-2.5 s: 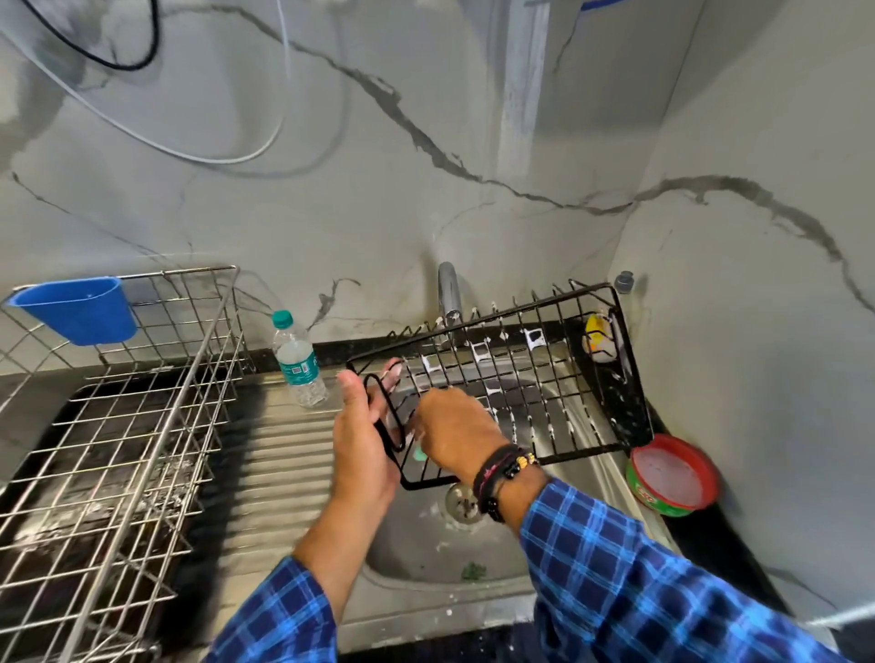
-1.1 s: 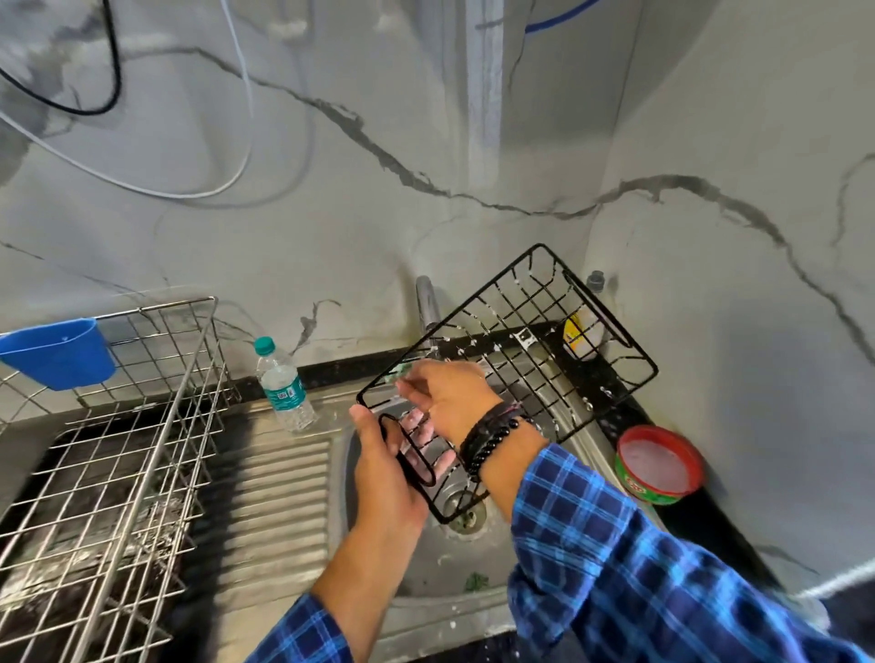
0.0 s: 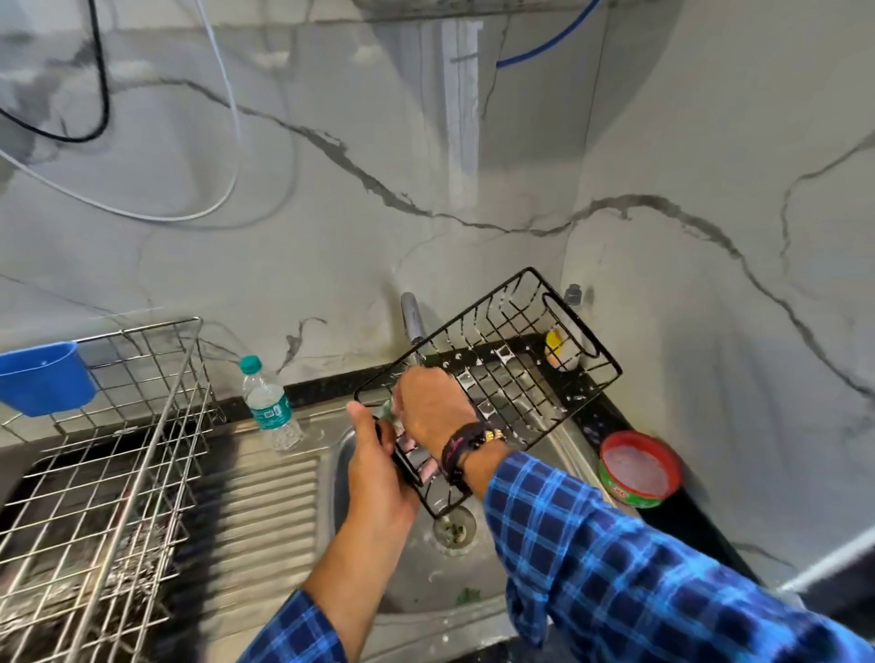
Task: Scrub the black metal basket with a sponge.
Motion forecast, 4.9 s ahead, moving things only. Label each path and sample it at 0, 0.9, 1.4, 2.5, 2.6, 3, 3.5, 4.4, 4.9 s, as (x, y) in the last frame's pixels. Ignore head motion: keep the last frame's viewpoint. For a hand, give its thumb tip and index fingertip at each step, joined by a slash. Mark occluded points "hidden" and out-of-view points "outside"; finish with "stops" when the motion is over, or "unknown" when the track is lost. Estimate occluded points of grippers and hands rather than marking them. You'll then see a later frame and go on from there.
black wire basket: (492, 383) (438, 416) (449, 426) (467, 466) (462, 454) (448, 422) (434, 426) (459, 415) (436, 415)
small green sponge: (388, 409) (477, 364) (487, 371) (467, 387) (462, 402) (432, 453) (489, 365) (414, 415) (493, 386)
left hand: (356, 397)/(401, 428) (335, 405)/(351, 378) (353, 404)/(378, 389) (369, 385)/(384, 423) (368, 384)/(384, 426) (395, 406)/(358, 427) (336, 383)/(359, 389) (344, 401)/(368, 399) (327, 417)/(350, 414)
right hand: (397, 402)/(403, 403) (477, 351)/(467, 350) (500, 367)/(495, 368) (454, 387)/(465, 416) (440, 409)/(459, 426) (422, 475)/(422, 448) (492, 369)/(489, 353) (423, 443)/(415, 438) (502, 400)/(492, 394)

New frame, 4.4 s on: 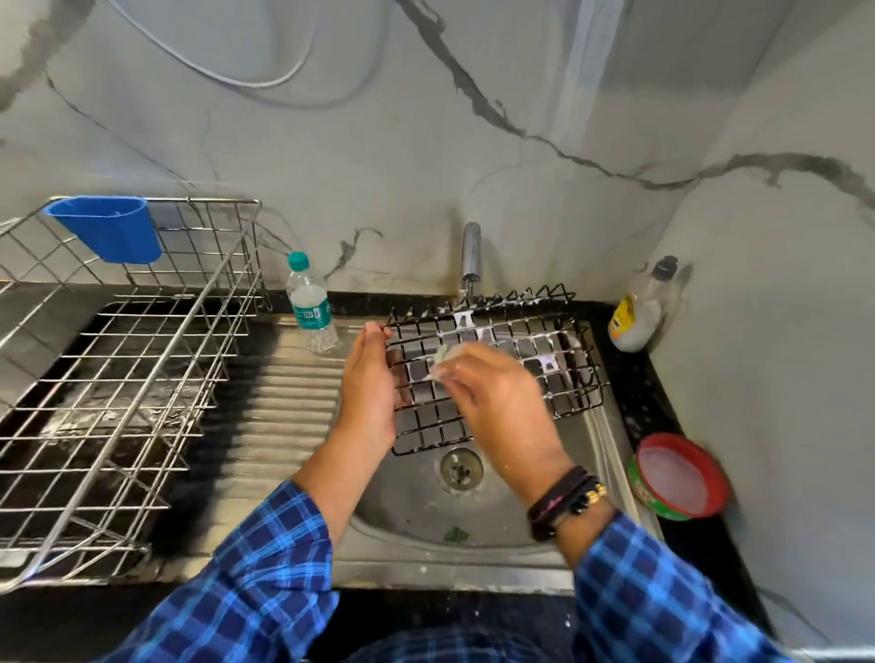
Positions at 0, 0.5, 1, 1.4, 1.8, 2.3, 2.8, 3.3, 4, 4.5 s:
black wire basket: (492, 369) (468, 362) (473, 363) (488, 387) (471, 383) (461, 392) (450, 437) (425, 383) (430, 376) (441, 406)
small green sponge: (443, 357) (539, 349) (547, 362) (568, 312) (529, 300) (474, 319) (464, 354) (454, 392) (482, 395) (516, 408)
left hand: (375, 322)/(400, 327) (356, 334)/(379, 338) (355, 336)/(381, 339) (382, 336)/(409, 337) (378, 331)/(404, 335) (388, 331)/(416, 337) (418, 311)/(428, 310) (387, 302)/(398, 315) (358, 305)/(372, 320) (325, 337)/(342, 357)
right hand: (444, 388)/(437, 381) (545, 367)/(535, 357) (547, 372)/(538, 366) (576, 316)/(564, 312) (531, 296)/(522, 293) (473, 324)/(466, 314) (446, 350)/(444, 359) (468, 400)/(458, 400) (499, 416)/(492, 417) (532, 407)/(525, 406)

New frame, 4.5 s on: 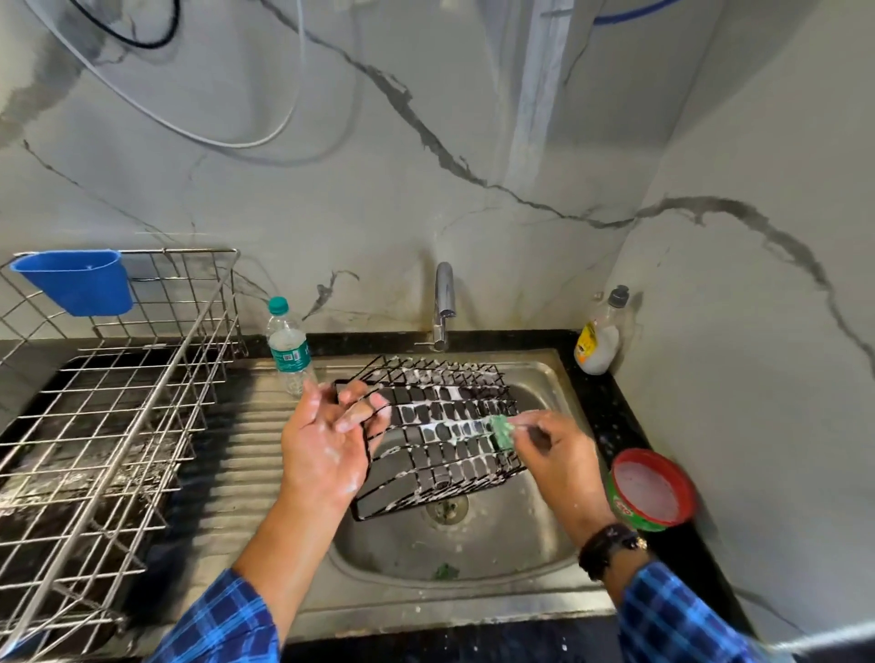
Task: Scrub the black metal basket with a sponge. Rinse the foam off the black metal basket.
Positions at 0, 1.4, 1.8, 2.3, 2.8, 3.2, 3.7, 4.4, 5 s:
black wire basket: (431, 435) (446, 387) (451, 393) (436, 406) (434, 412) (437, 413) (429, 417) (422, 428) (427, 410)
small green sponge: (500, 432) (631, 470) stops
left hand: (316, 376)/(335, 394) (372, 362)/(385, 365) (391, 374)/(392, 378) (390, 369)/(393, 394) (390, 358)/(395, 375) (428, 391)/(410, 368) (439, 410)/(438, 394) (442, 395)/(439, 385) (451, 392)/(439, 357)
right hand: (515, 431)/(509, 430) (440, 359)/(461, 351) (477, 367)/(502, 348) (484, 371)/(490, 391) (470, 387)/(497, 408) (474, 380)/(472, 393) (447, 375)/(448, 387) (460, 390)/(468, 367) (456, 397)/(454, 374)

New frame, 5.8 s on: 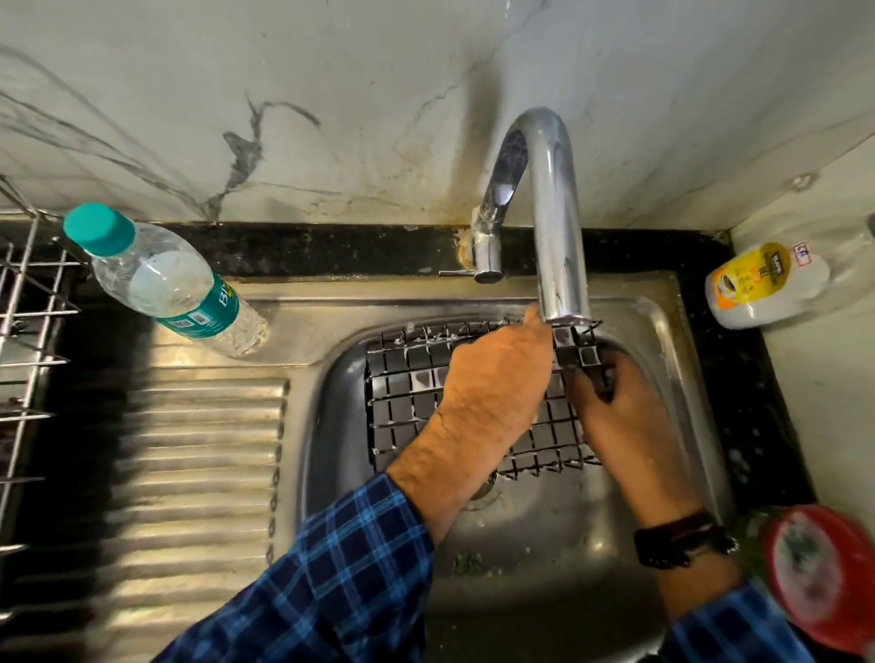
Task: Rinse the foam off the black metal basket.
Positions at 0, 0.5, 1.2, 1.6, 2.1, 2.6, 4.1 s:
black wire basket: (489, 396) (511, 393) (525, 401) (520, 391) (560, 396) (481, 415) (445, 416)
left hand: (542, 342)/(541, 299) (484, 343)/(457, 311) (476, 317)/(461, 347) (481, 305)/(466, 343) (515, 311)/(508, 338) (465, 321)/(450, 347) (427, 326)/(410, 359)
right hand: (563, 366)/(580, 344) (593, 396)/(595, 404) (471, 400)/(490, 332) (523, 381)/(527, 327) (483, 419)/(494, 412) (479, 413)/(488, 371) (451, 385)/(452, 359)

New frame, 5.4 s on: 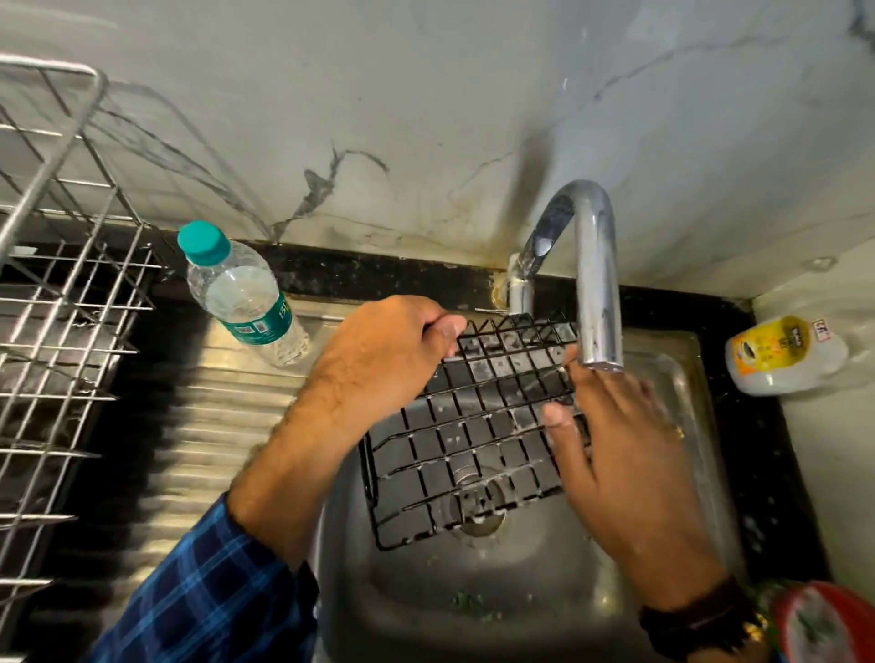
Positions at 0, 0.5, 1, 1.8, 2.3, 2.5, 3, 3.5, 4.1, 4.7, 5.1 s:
black wire basket: (485, 427) (498, 394) (523, 364) (573, 427) (567, 420) (549, 423) (549, 390) (528, 361) (464, 370) (467, 432) (471, 426)
left hand: (461, 311)/(444, 350) (473, 278)/(453, 320) (519, 264)/(490, 294) (532, 321)/(515, 355) (518, 308)/(506, 347) (489, 330)/(478, 368) (508, 281)/(490, 323) (475, 268)/(461, 308) (424, 259)/(410, 301) (425, 308)/(414, 351) (447, 322)/(429, 357)
right hand: (555, 395)/(567, 351) (589, 411)/(630, 341) (583, 353)/(633, 295) (702, 477)/(718, 426) (627, 452)/(635, 397) (522, 469)/(524, 412) (563, 456)/(571, 392) (492, 454)/(501, 396) (551, 454)/(563, 387) (570, 409)/(618, 340) (580, 371)/(613, 324)

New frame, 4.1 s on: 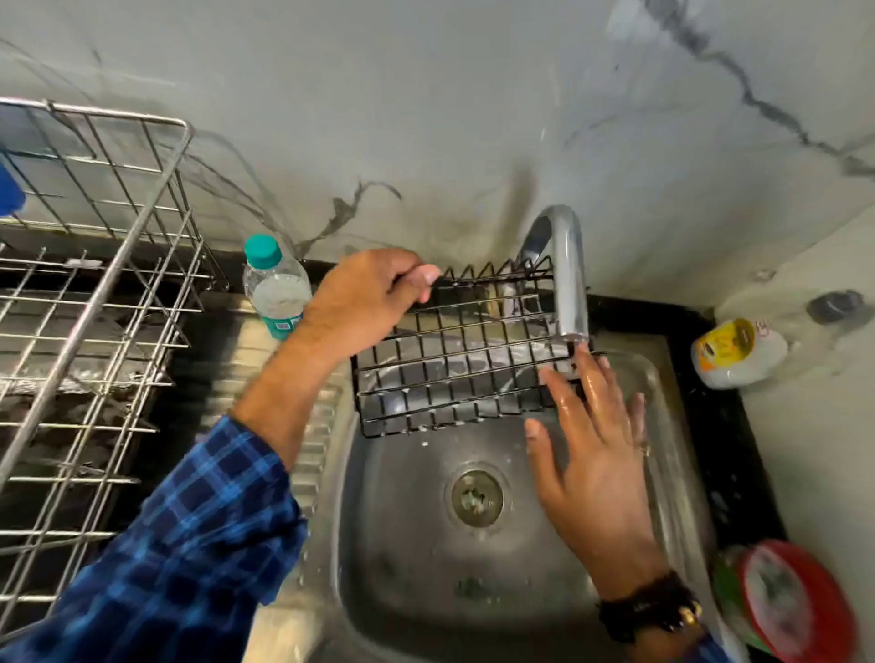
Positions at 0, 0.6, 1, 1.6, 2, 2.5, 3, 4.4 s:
black wire basket: (468, 353) (470, 404) (473, 398) (482, 438) (494, 434) (519, 377) (505, 382) (475, 328)
left hand: (436, 265)/(424, 298) (436, 304)/(426, 339) (454, 313)/(439, 343) (456, 346)/(442, 375) (470, 350)/(456, 380) (446, 308)/(438, 271) (409, 287)/(416, 341) (357, 270)/(391, 303)
right hand: (538, 420)/(547, 368) (552, 382)/(591, 331) (561, 355)/(588, 321) (487, 369)/(524, 329) (575, 350)/(588, 321) (649, 343)/(598, 361) (636, 331)/(616, 345) (554, 357)/(604, 315)

